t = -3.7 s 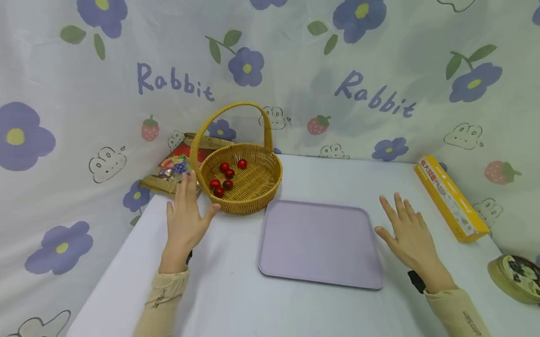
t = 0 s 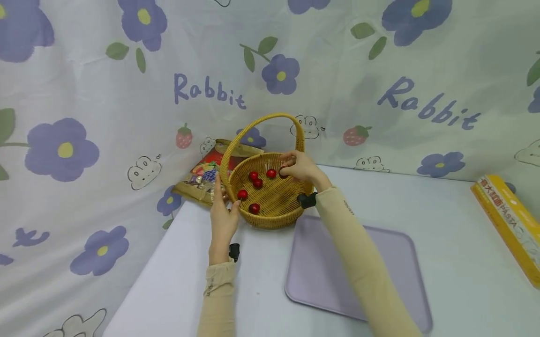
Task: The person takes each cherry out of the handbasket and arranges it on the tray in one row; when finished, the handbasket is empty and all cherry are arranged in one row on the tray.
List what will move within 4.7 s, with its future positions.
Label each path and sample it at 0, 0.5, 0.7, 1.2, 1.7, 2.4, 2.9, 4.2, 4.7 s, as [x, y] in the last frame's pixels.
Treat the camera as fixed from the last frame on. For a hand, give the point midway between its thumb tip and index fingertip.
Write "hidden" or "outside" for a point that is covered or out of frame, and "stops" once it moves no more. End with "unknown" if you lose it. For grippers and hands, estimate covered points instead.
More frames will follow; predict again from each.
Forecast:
red cherry: [284, 173] [327, 170] [337, 183] [319, 215] [310, 223] [303, 223] stops
right hand: [276, 165] [321, 161] [332, 174] [313, 207] [303, 217] [311, 210] [325, 169] [244, 202] [241, 212]

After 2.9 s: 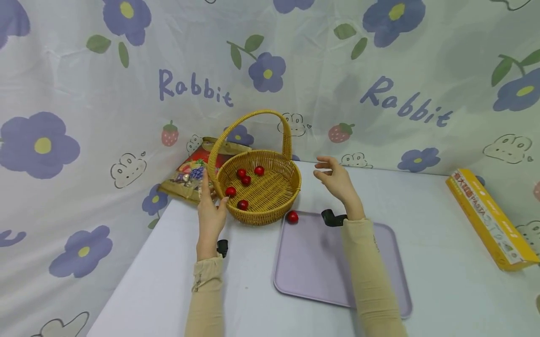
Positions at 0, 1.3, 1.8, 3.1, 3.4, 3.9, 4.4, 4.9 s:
dark red cherry: [243, 205] [243, 205] [240, 204] [245, 195] [244, 179] [281, 175] [312, 193] [312, 217]
right hand: [311, 165] [233, 199] [229, 209] [235, 195] [239, 180] [275, 179] [306, 196] [307, 221]

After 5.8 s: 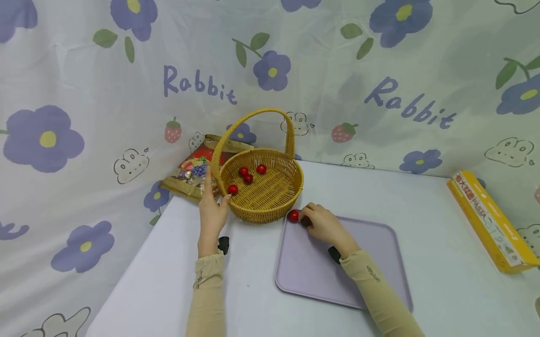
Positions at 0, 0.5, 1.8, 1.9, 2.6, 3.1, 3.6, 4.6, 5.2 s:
red cherry: [232, 189] [232, 189] [232, 189] [232, 189] [232, 189] [232, 189] [229, 188] [245, 172] [272, 168]
right hand: [302, 225] [302, 221] [301, 179] [297, 175] [261, 160] [230, 169] [223, 188] [237, 180] [262, 166]

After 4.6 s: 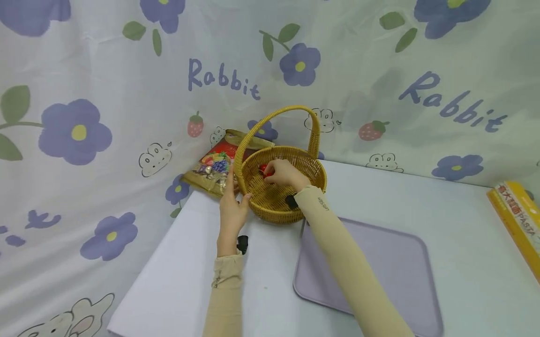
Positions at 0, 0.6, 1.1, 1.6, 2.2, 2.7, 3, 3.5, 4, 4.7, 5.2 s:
red cherry: [267, 171] [296, 168] [330, 178] [344, 205] [344, 226] [342, 224] stops
right hand: [259, 178] [286, 165] [323, 174] [338, 202] [339, 223] [337, 223] [338, 221] [349, 201] [340, 158] [264, 152] [251, 169]

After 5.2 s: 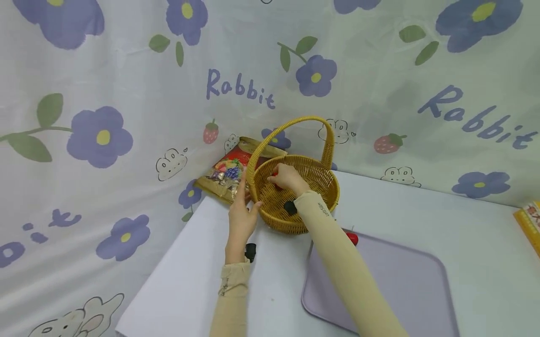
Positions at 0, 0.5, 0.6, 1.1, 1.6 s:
red cherry: hidden hidden hidden [276, 177] [289, 164]
right hand: [264, 177] [266, 186] [269, 188] [269, 183] [282, 163]

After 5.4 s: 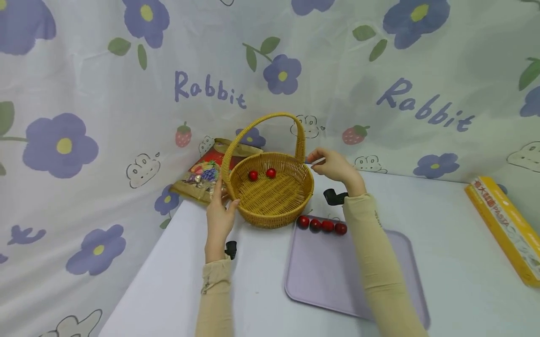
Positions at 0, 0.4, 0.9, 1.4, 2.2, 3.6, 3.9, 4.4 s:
red cherry: [271, 173] [271, 173] [271, 173] [271, 173] hidden [293, 166] [321, 163] [361, 192]
right hand: [307, 165] [282, 155] [266, 164] [259, 169] [267, 182] [290, 162] [319, 160] [361, 188]

